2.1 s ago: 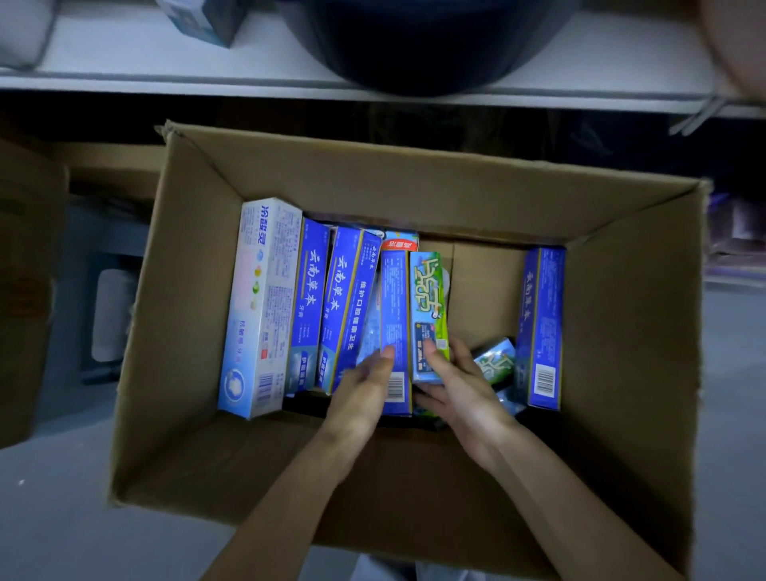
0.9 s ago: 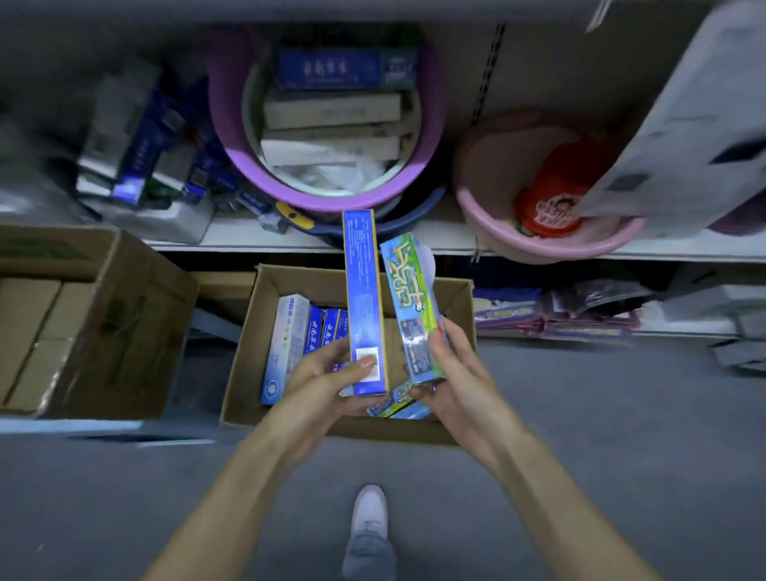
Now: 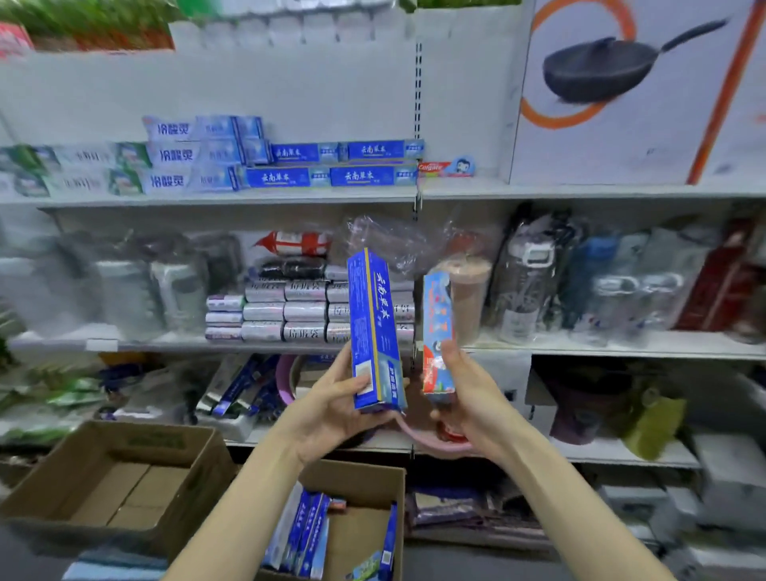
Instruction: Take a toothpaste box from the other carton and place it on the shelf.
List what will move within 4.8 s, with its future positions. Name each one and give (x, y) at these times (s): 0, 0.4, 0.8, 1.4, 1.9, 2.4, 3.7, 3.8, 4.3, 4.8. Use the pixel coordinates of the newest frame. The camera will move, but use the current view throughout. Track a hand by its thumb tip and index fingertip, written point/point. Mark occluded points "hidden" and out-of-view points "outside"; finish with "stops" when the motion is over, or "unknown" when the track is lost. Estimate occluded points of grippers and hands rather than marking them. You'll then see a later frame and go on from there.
dark blue Yunnan Herbal toothpaste box: (375, 331) (402, 241) (375, 196) (344, 149) (361, 117) (380, 101) (381, 114) (390, 111) (404, 135) (381, 142)
small Colgate children's toothpaste box: (438, 334) (470, 255) (438, 198) (461, 169) (458, 158) (461, 164) (439, 160) stops
left hand: (379, 396)/(385, 339) (426, 291)/(426, 265) (405, 227)/(401, 225) (366, 174)/(361, 166) (382, 135)/(379, 132) (404, 124)/(395, 116) (409, 125)/(404, 125) (416, 123)/(411, 126) (367, 130)/(364, 136) (349, 150)/(345, 153)
right hand: (439, 339)/(420, 350) (460, 261)/(445, 270) (435, 196)/(423, 218) (451, 151)/(462, 159) (453, 149)/(483, 132) (465, 161)/(484, 148) (423, 135)/(422, 129) (421, 130)/(420, 128) (432, 141)/(433, 142) (409, 138)/(414, 138)

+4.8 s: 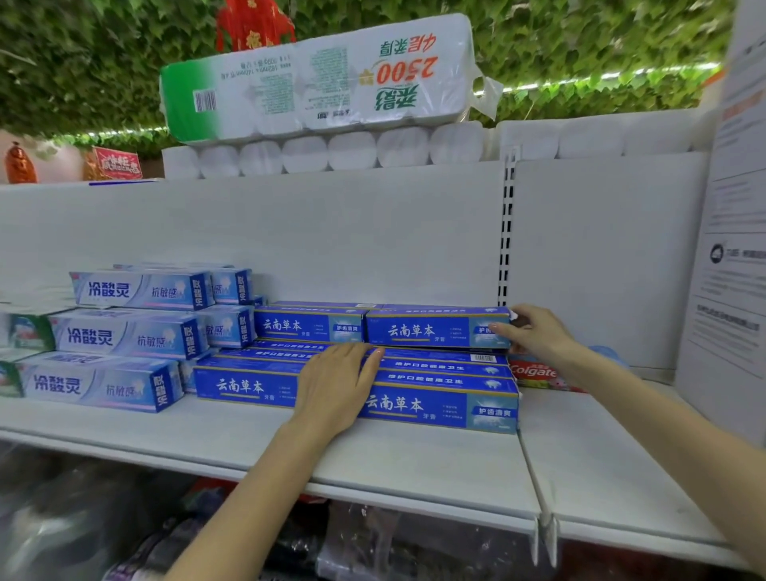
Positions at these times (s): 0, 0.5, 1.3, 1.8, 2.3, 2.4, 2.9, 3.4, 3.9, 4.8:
left hand: (376, 349)/(372, 344) (374, 344)/(368, 360) (320, 491)/(322, 442) outside outside outside outside outside outside outside
right hand: (490, 321)/(498, 318) (516, 323)/(529, 318) (395, 526)/(427, 440) outside outside outside outside outside outside outside

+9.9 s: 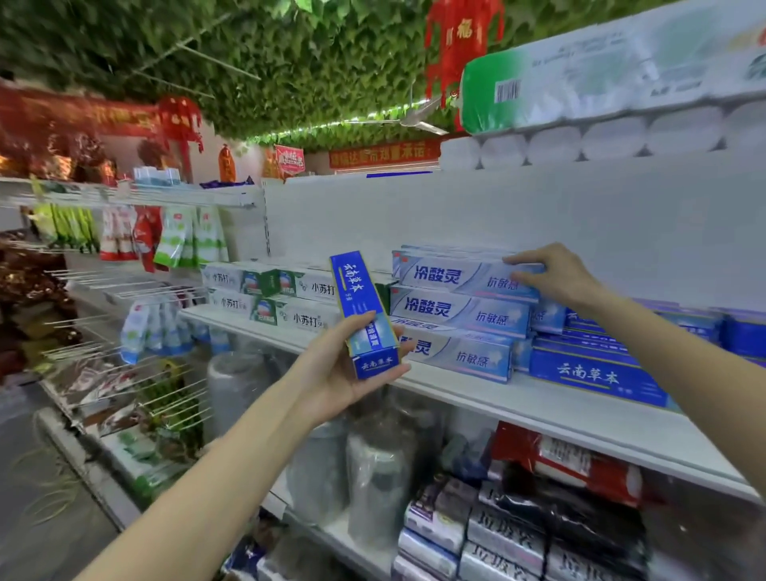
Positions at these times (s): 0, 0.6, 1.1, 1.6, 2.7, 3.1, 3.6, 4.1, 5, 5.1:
dark blue Yunnan Herbal toothpaste box: (364, 314) (569, 267) (750, 286) (691, 308) (644, 330) stops
left hand: (382, 319)/(397, 327) (587, 274)/(598, 288) outside/(731, 324) (647, 359)/(608, 340) (722, 374)/(693, 343) outside/(752, 457) outside outside outside outside
right hand: (513, 275)/(508, 260) (609, 288)/(585, 307) outside (750, 319)/(734, 298) (763, 401)/outside outside outside outside outside outside

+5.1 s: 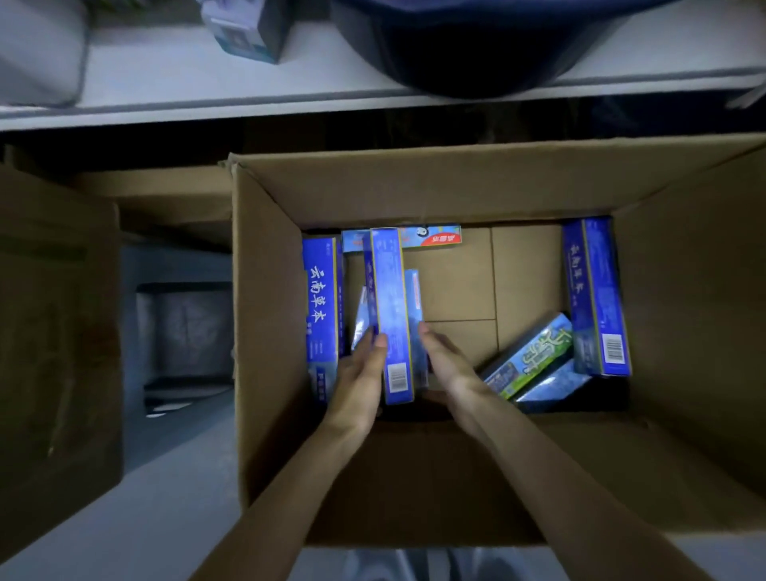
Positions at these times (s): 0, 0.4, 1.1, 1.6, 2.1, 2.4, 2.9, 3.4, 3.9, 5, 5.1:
dark blue Yunnan Herbal toothpaste box: (390, 315) (398, 313) (400, 315) (510, 342) hidden hidden hidden hidden hidden hidden hidden
small Colgate children's toothpaste box: (415, 327) (428, 339) (438, 323) (550, 320) hidden hidden hidden hidden hidden hidden hidden
left hand: (381, 330)/(384, 316) (396, 324)/(402, 325) (415, 338)/(414, 336) (560, 410)/(546, 383) unknown
right hand: (417, 323)/(407, 335) (426, 324)/(401, 331) (442, 340)/(435, 346) (602, 404)/(548, 379) unknown

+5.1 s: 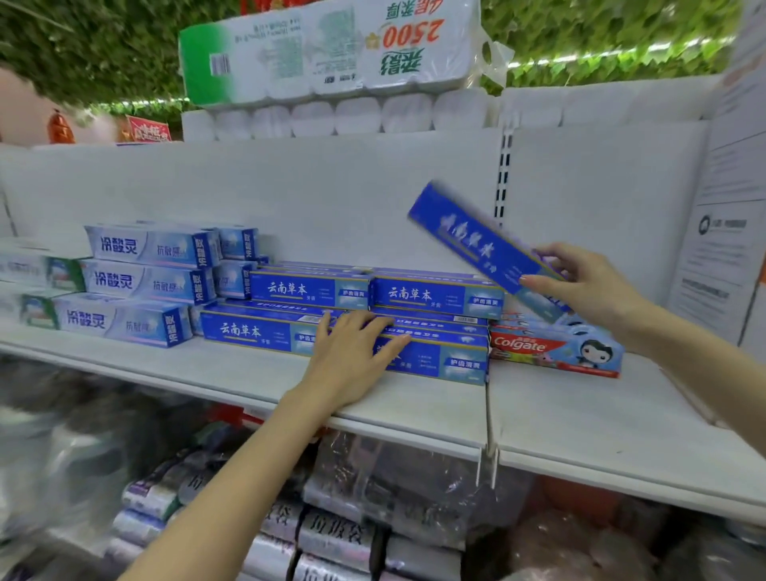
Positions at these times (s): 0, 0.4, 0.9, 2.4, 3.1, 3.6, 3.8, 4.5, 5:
dark blue Yunnan Herbal toothpaste box: (491, 253) (453, 296) (434, 300) hidden hidden hidden hidden hidden hidden
left hand: (408, 335)/(393, 320) (402, 330)/(393, 317) (378, 328)/(376, 315) outside outside outside outside outside outside
right hand: (523, 276)/(525, 252) (484, 304)/(490, 282) (477, 304)/(489, 273) outside outside outside outside outside outside

